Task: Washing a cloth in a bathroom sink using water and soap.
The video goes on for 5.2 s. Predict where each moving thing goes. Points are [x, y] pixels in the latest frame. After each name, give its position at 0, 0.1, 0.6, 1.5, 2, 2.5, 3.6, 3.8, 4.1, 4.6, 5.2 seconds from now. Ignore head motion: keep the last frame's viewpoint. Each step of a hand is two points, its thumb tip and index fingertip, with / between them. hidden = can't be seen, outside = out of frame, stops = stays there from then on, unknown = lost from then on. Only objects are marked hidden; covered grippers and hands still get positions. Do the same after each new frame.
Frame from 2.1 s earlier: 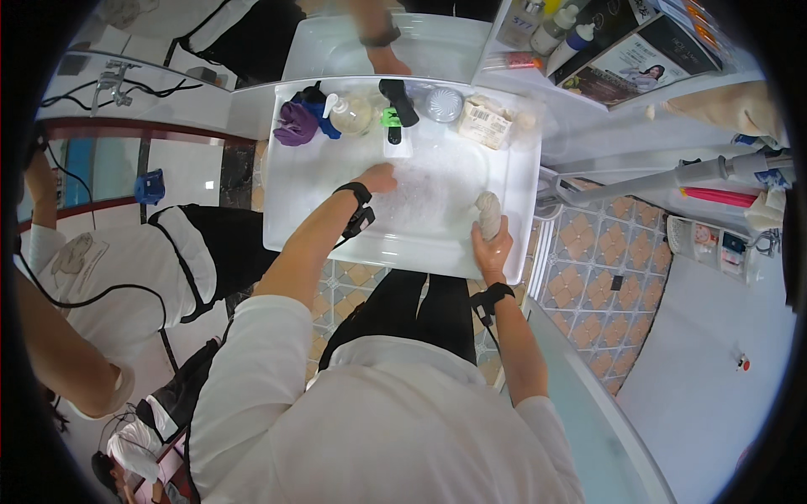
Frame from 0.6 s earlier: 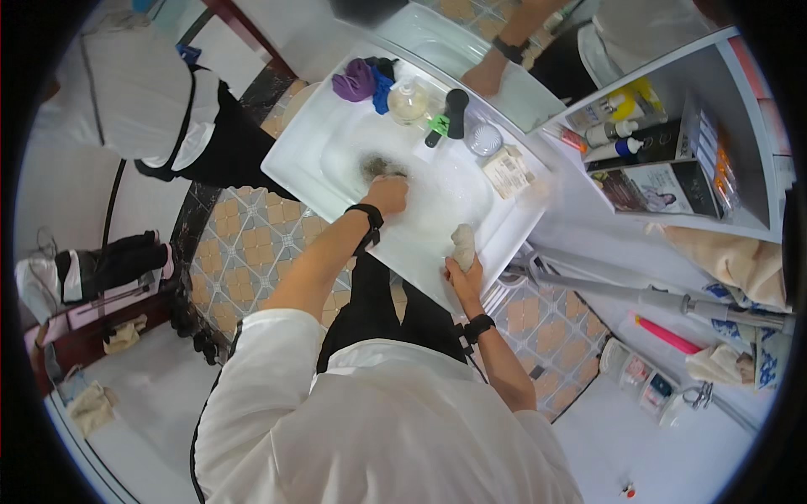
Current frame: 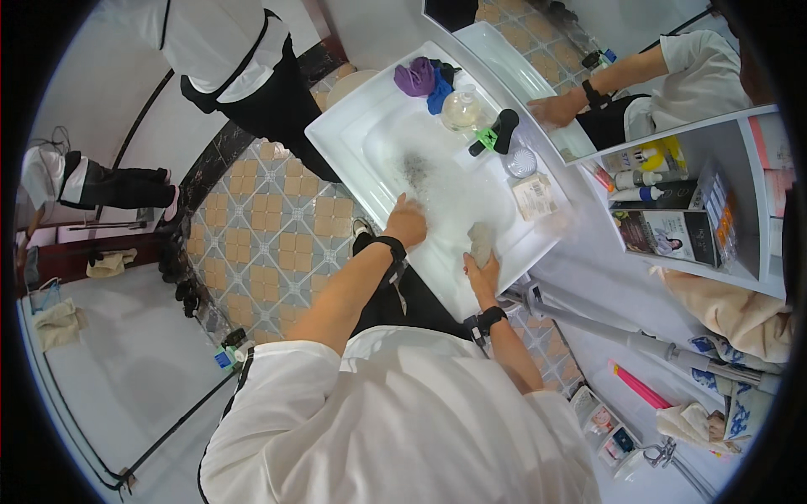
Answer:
left hand: [420, 224]/[415, 221] [420, 223]/[416, 220] [420, 225]/[418, 220] [424, 224]/[419, 215] [425, 225]/[418, 216] [422, 224]/[419, 217] [427, 188]/[429, 180] [430, 187]/[433, 180] [430, 187]/[432, 183] [430, 193]/[430, 191] [433, 178]/[433, 178]

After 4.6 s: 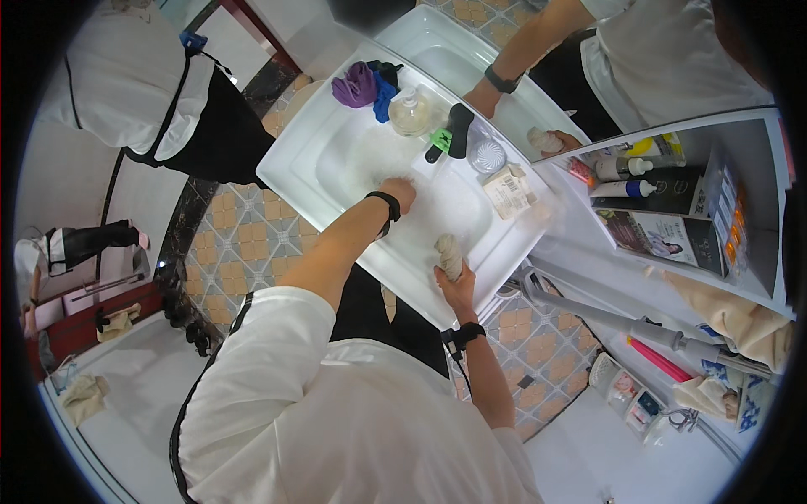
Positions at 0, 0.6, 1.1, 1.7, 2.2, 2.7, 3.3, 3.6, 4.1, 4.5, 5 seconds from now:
twisted beige cloth: [449, 256] [463, 247] [484, 234] [486, 189] [488, 163] [480, 185] [476, 247] [479, 249] [479, 261] [477, 256] [468, 248]
left hand: [401, 201]/[402, 199] [401, 186]/[402, 185] [392, 163]/[398, 161] [394, 158]/[407, 158] [413, 160]/[423, 162] [418, 160]/[427, 164] [439, 189]/[439, 197] [405, 151]/[430, 157] [405, 155]/[434, 150] [405, 156]/[435, 158] [367, 180]/[367, 183]
right hand: [437, 267]/[446, 255] [448, 255]/[450, 253] [461, 236]/[462, 230] [460, 189]/[471, 176] [470, 160]/[474, 153] [461, 190]/[465, 178] [456, 252]/[457, 243] [458, 255]/[460, 246] [458, 269]/[460, 259] [457, 262]/[459, 252] [453, 259]/[455, 254]

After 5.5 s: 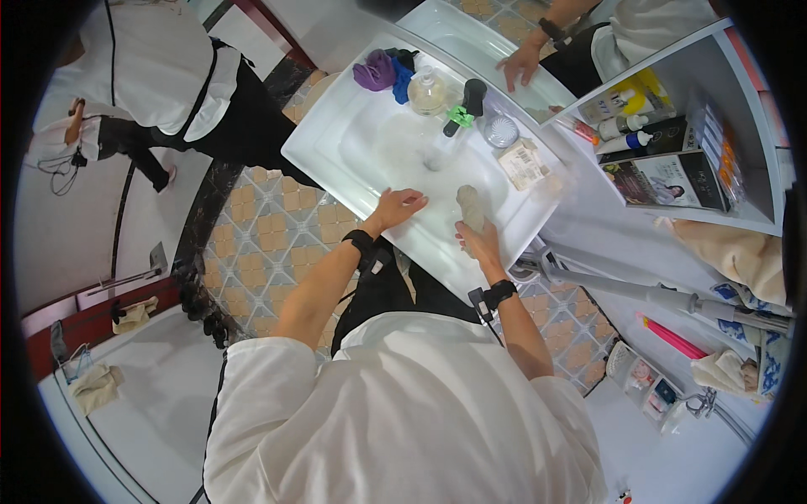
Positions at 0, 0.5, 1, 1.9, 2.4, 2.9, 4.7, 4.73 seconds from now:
twisted beige cloth: [472, 212] [384, 198] [384, 198] [393, 201] [393, 203] [381, 201] [386, 205] [386, 206]
left hand: [427, 201]/[422, 198] [384, 174]/[388, 178] [388, 182]/[390, 185] [396, 187]/[401, 186] [395, 191]/[396, 190] [383, 189]/[384, 187] [385, 194]/[389, 193] [387, 194]/[391, 193]
right hand: [459, 222]/[463, 219] [458, 172]/[447, 169] [459, 152]/[447, 147] [437, 171]/[431, 173] [454, 171]/[453, 164] [447, 194]/[466, 180] [481, 169]/[478, 162] [482, 170]/[478, 162]

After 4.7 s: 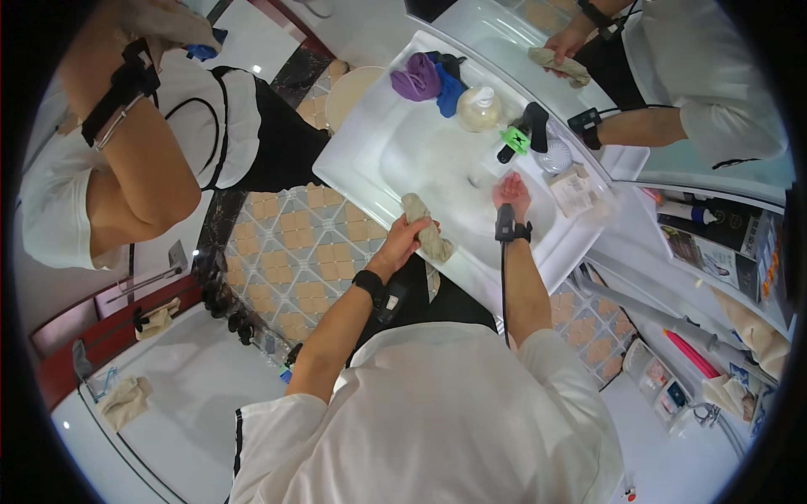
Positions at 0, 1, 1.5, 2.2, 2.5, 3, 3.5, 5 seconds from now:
right hand: [518, 179]/[515, 171] [500, 195]/[500, 183] [505, 171]/[497, 164] [491, 224]/[499, 213] [477, 178]/[468, 177] [519, 172]/[484, 153] [468, 194]/[465, 190] [490, 179]/[491, 172]

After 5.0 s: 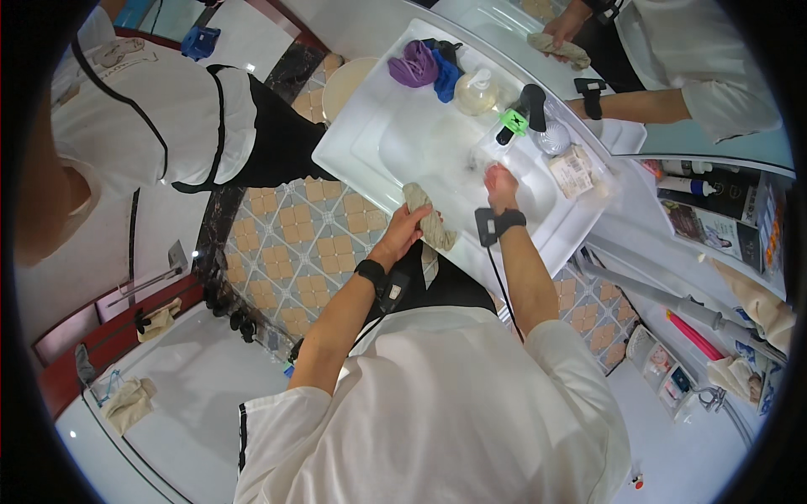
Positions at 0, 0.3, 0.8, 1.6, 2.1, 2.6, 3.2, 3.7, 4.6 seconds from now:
twisted beige cloth: [427, 217] hidden hidden [442, 209] [515, 223] [517, 237] stops
right hand: [492, 165]/[493, 158] [482, 168]/[476, 167] [499, 165]/[498, 160] [477, 180]/[471, 179] [507, 218]/[507, 215] [510, 232]/[510, 232] stops

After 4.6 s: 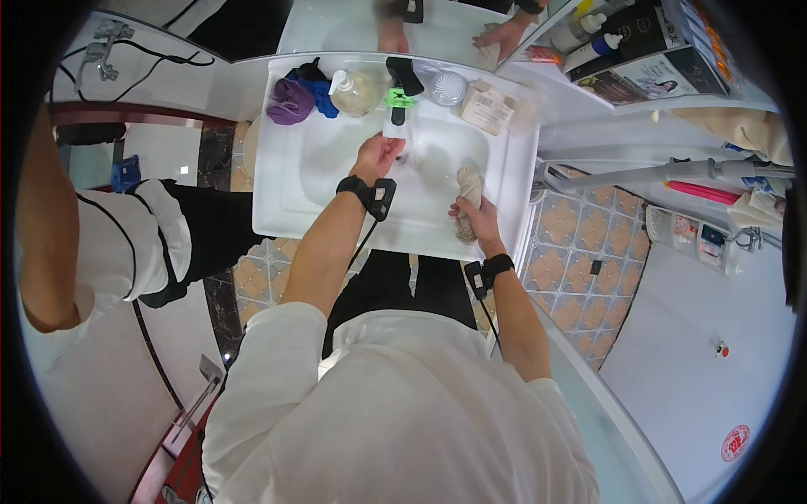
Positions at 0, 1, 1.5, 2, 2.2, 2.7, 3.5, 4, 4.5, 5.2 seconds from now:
twisted beige cloth: [468, 200] [467, 202] [468, 202] [467, 200] [469, 201] [471, 201] [486, 202] [486, 194] [476, 199] [473, 200]
left hand: [390, 135]/[395, 129] [392, 144]/[399, 137] [407, 173]/[415, 158] [419, 195]/[422, 184] [426, 186]/[421, 162] [407, 143]/[410, 137] [418, 169]/[426, 155] [448, 165]/[453, 154] [360, 169]/[352, 144] [373, 145]/[371, 132]
right hand: [461, 197]/[461, 195] [462, 197]/[461, 196] [460, 198]/[461, 196] [461, 198]/[461, 196] [461, 198]/[461, 196] [463, 200]/[462, 197] [483, 200]/[477, 191] [482, 193]/[477, 183] [470, 199]/[470, 193] [467, 200]/[466, 194]

